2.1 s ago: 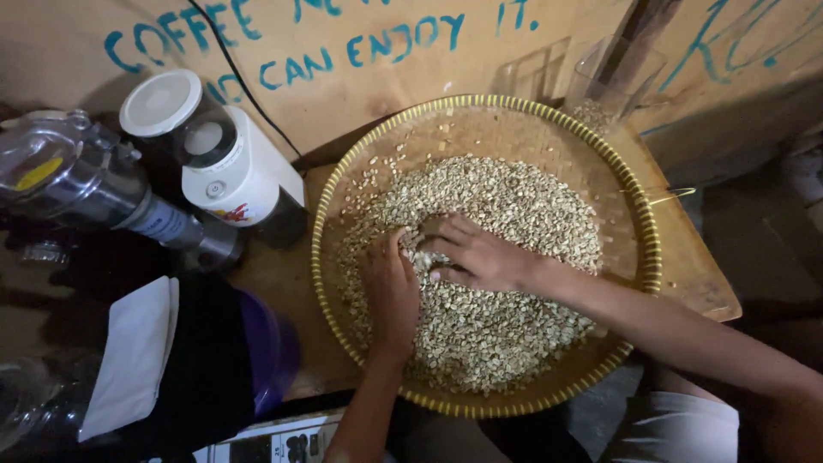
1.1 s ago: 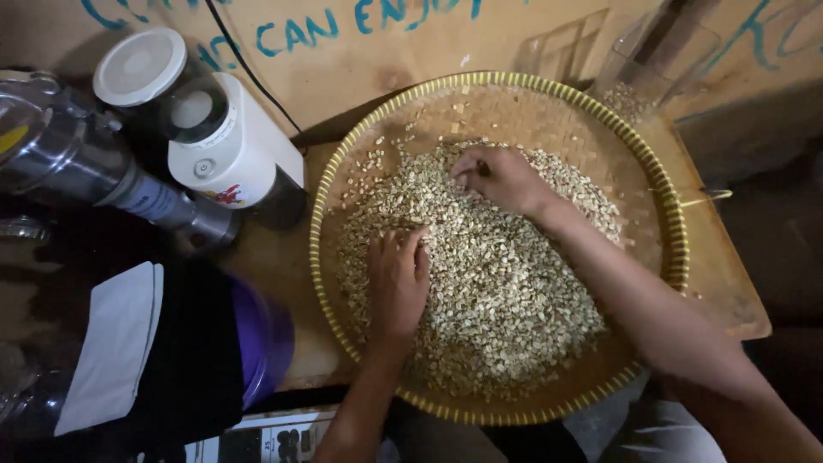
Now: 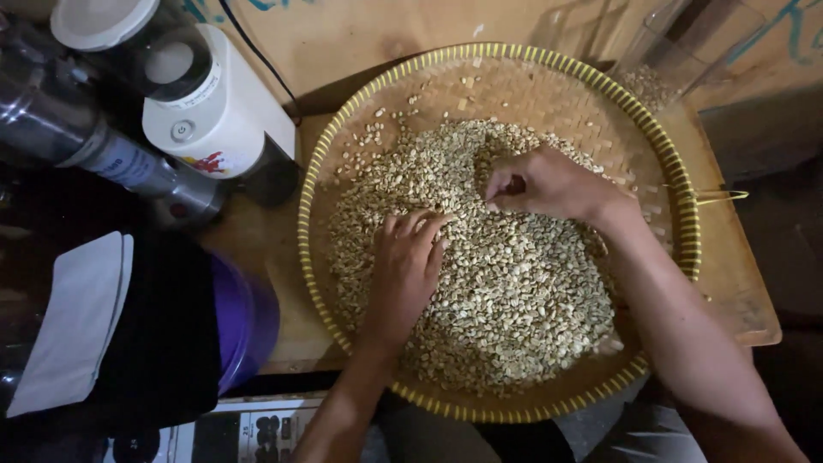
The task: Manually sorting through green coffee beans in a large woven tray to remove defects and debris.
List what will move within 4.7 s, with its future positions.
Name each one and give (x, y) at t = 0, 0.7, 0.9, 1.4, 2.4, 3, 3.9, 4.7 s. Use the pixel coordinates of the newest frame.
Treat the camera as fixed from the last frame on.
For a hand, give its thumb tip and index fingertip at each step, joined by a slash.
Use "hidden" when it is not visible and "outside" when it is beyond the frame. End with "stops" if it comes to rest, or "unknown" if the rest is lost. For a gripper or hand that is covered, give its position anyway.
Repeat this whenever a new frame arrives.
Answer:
small bunch of green coffee beans: (494, 203) (499, 223) (498, 224) (495, 227) (498, 206) (481, 202) (454, 221) (476, 204)
left hand: (440, 240)/(450, 214) (453, 252)/(461, 241) (453, 249)/(462, 237) (456, 250)/(463, 236) (453, 250)/(459, 244) (459, 257)/(458, 251) (439, 236)/(442, 223) (438, 245)/(450, 262)
right hand: (500, 209)/(492, 198) (509, 226)/(494, 219) (507, 222)/(493, 215) (503, 229)/(494, 222) (500, 197)/(501, 213) (486, 190)/(475, 201) (465, 218)/(448, 219) (475, 209)/(484, 216)

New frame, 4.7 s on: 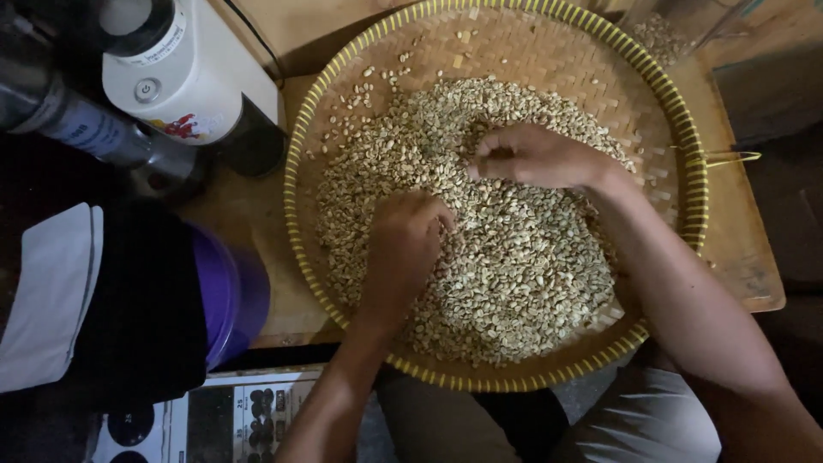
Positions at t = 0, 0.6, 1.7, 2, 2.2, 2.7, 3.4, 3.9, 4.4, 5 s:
small bunch of green coffee beans: (473, 167) (493, 168) (480, 184) (439, 257) (433, 260) (448, 204) (420, 195) (451, 181) (424, 243) (430, 224)
left hand: (432, 211)/(445, 230) (443, 211)/(446, 208) (419, 199)/(428, 195) (405, 194)/(406, 183) (406, 193)/(409, 184) (414, 196)/(412, 187) (418, 206)/(419, 200) (395, 191)/(408, 181) (385, 194)/(400, 176) (384, 194)/(400, 178)
right hand: (472, 172)/(481, 180) (502, 178)/(490, 161) (472, 171)/(475, 192) (446, 261)/(421, 245) (441, 265)/(419, 252) (454, 208)/(442, 203) (430, 200)/(422, 184) (452, 166)/(441, 180) (433, 252)/(423, 231) (441, 228)/(434, 231)

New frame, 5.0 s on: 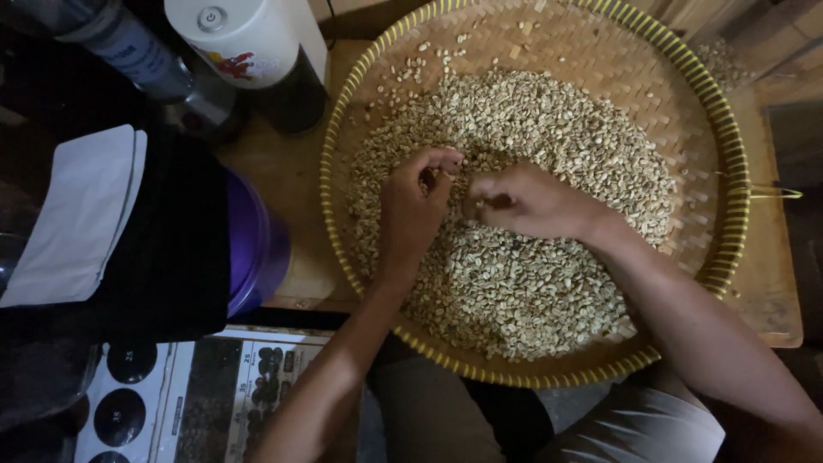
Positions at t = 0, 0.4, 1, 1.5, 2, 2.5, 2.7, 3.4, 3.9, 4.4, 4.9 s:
small bunch of green coffee beans: (473, 210) (505, 150) (457, 238) (494, 176) (473, 182) (466, 213) (471, 226) (504, 178) (522, 134) (503, 152) (485, 172)
left hand: (436, 170)/(455, 157) (449, 173)/(463, 160) (443, 170)/(453, 155) (450, 168)/(454, 155) (449, 173)/(456, 163) (442, 168)/(451, 157) (443, 169)/(452, 158) (444, 174)/(458, 165) (458, 188)/(476, 174) (452, 176)/(463, 158) (456, 179)/(466, 173)
right hand: (484, 214)/(475, 217) (510, 149)/(511, 177) (465, 245)/(450, 228) (499, 167)/(486, 182) (490, 180)/(473, 197) (475, 218)/(460, 202) (479, 226)/(459, 211) (502, 183)/(497, 189) (521, 118)/(523, 154) (513, 164)/(505, 150) (494, 178)/(484, 168)

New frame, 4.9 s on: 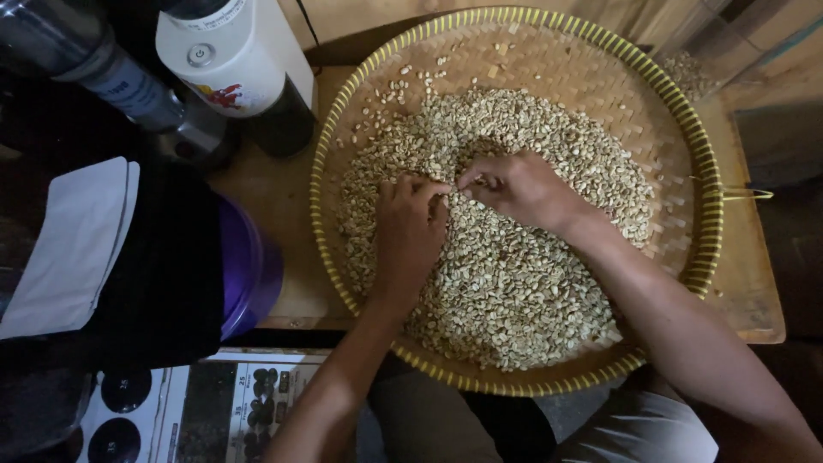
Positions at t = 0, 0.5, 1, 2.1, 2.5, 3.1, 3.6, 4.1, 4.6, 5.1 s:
small bunch of green coffee beans: (463, 189) (467, 190) (480, 169) (513, 203) (506, 205) (501, 188) (503, 158) (505, 211) (508, 152) (481, 174)
left hand: (436, 198)/(445, 191) (438, 197)/(448, 191) (438, 198)/(447, 183) (470, 215)/(475, 213) (460, 206)/(468, 200) (448, 204)/(459, 193) (460, 213)/(487, 206) (451, 200)/(457, 191) (430, 201)/(441, 184) (419, 194)/(436, 180)
right hand: (472, 195)/(462, 186) (478, 199)/(465, 189) (481, 173)/(471, 170) (517, 211)/(503, 201) (512, 213)/(503, 199) (508, 185)/(502, 190) (505, 153)/(506, 174) (498, 241)/(513, 227) (497, 134)/(522, 176) (494, 169)/(479, 174)

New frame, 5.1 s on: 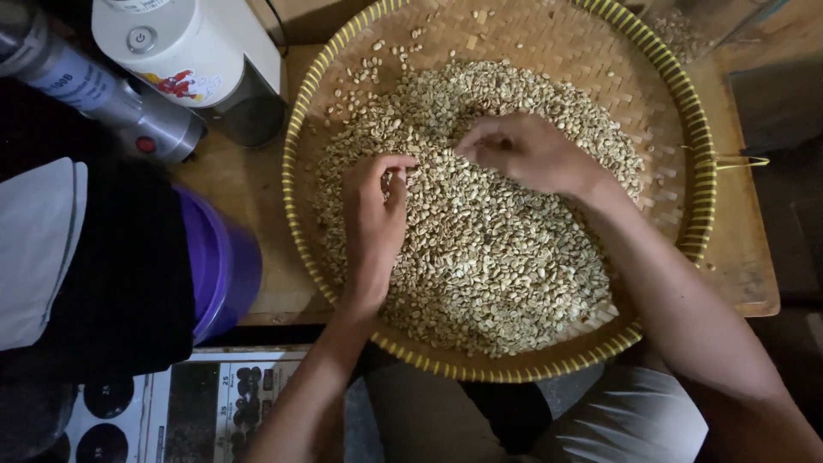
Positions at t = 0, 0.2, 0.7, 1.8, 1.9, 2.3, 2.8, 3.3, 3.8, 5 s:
small bunch of green coffee beans: (462, 153) (467, 199) (447, 194) (492, 144) (494, 141) (473, 120) (466, 152) (491, 113) (483, 124) (515, 125)
left hand: (397, 177)/(414, 161) (397, 177)/(412, 161) (396, 178)/(411, 169) (393, 181)/(412, 172) (407, 186)/(425, 178) (406, 176)/(427, 156) (417, 185)/(437, 170) (394, 182)/(415, 157) (401, 184)/(419, 157) (444, 190)/(456, 162)
right hand: (474, 148)/(460, 154) (482, 197)/(461, 208) (454, 191)/(440, 184) (491, 129)/(487, 142) (490, 123)/(493, 140) (483, 108)/(469, 127) (470, 158)/(462, 149) (508, 124)/(487, 111) (501, 138)/(475, 127) (518, 118)/(510, 142)

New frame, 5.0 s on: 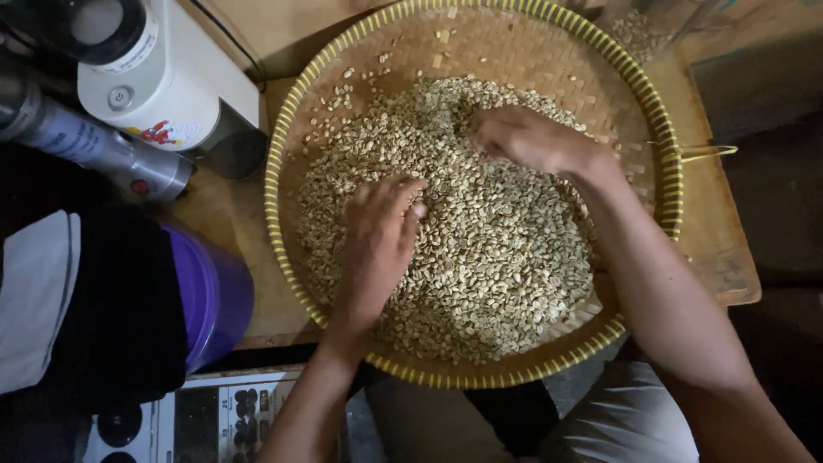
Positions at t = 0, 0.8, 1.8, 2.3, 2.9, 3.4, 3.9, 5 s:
small bunch of green coffee beans: (481, 138) (465, 142) (476, 175) (469, 187) (473, 173) (484, 138) (461, 138) (490, 122)
left hand: (415, 208)/(424, 180) (452, 209)/(451, 188) (446, 181)/(449, 178) (450, 183)/(445, 181) (443, 170)/(437, 175) (460, 194)/(460, 186) (464, 195)/(463, 196) (450, 177)/(444, 179)
right hand: (481, 131)/(480, 154) (463, 141)/(453, 145) (484, 177)/(474, 172) (476, 193)/(471, 178) (471, 179)/(470, 168) (485, 132)/(487, 157) (466, 127)/(456, 155) (481, 103)/(496, 129)

